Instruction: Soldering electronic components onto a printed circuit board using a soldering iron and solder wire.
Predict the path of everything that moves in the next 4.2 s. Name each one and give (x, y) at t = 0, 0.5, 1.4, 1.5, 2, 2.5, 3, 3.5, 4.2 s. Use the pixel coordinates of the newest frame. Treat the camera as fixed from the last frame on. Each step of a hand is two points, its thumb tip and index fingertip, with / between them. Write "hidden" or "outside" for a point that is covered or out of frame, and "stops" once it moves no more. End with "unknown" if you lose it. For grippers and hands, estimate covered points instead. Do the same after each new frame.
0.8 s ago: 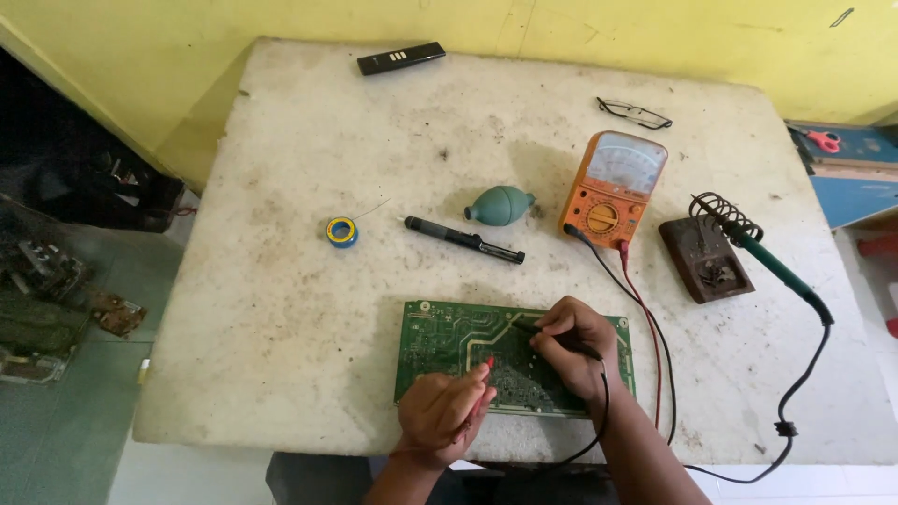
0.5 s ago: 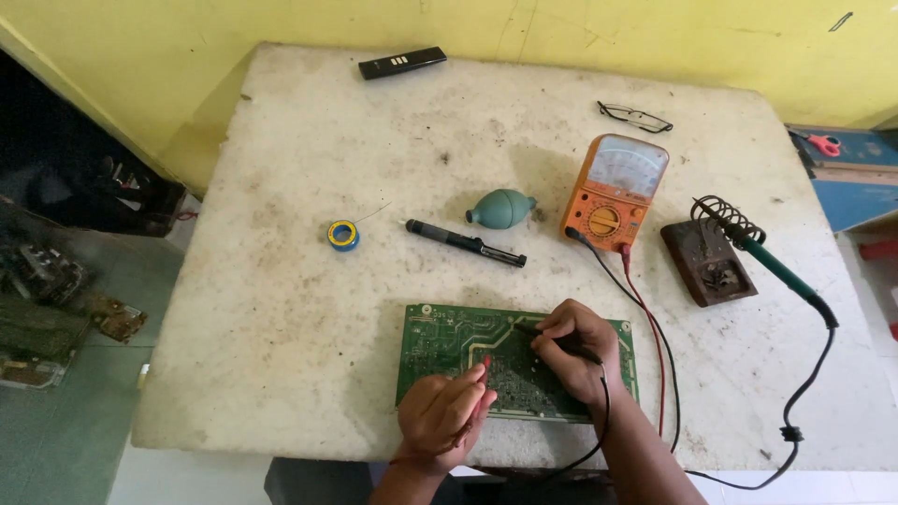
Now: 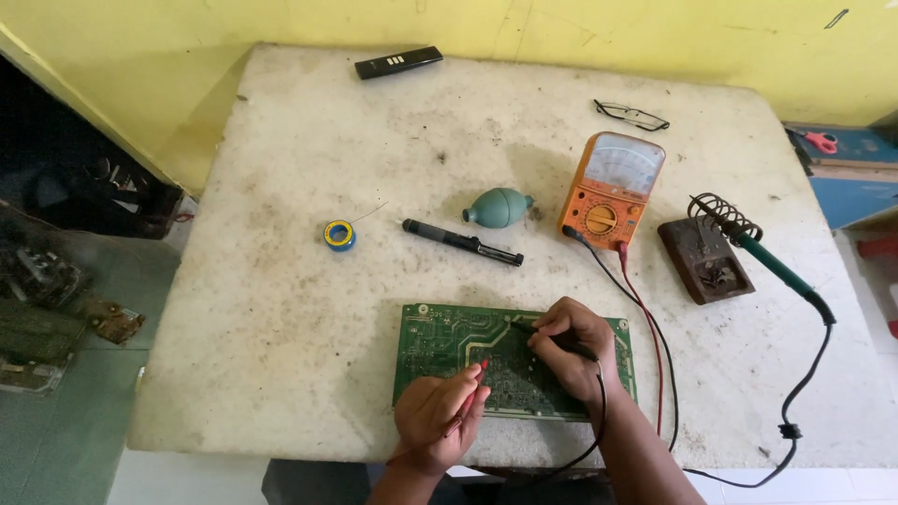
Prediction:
red multimeter probe: (467, 393) (470, 396) (469, 397) (469, 397) (451, 376) (445, 349) stops
left hand: (486, 390)/(473, 380) (486, 389)/(476, 381) (489, 389)/(476, 384) (489, 389)/(477, 385) (471, 369)/(465, 352) (466, 344)/(459, 324) stops

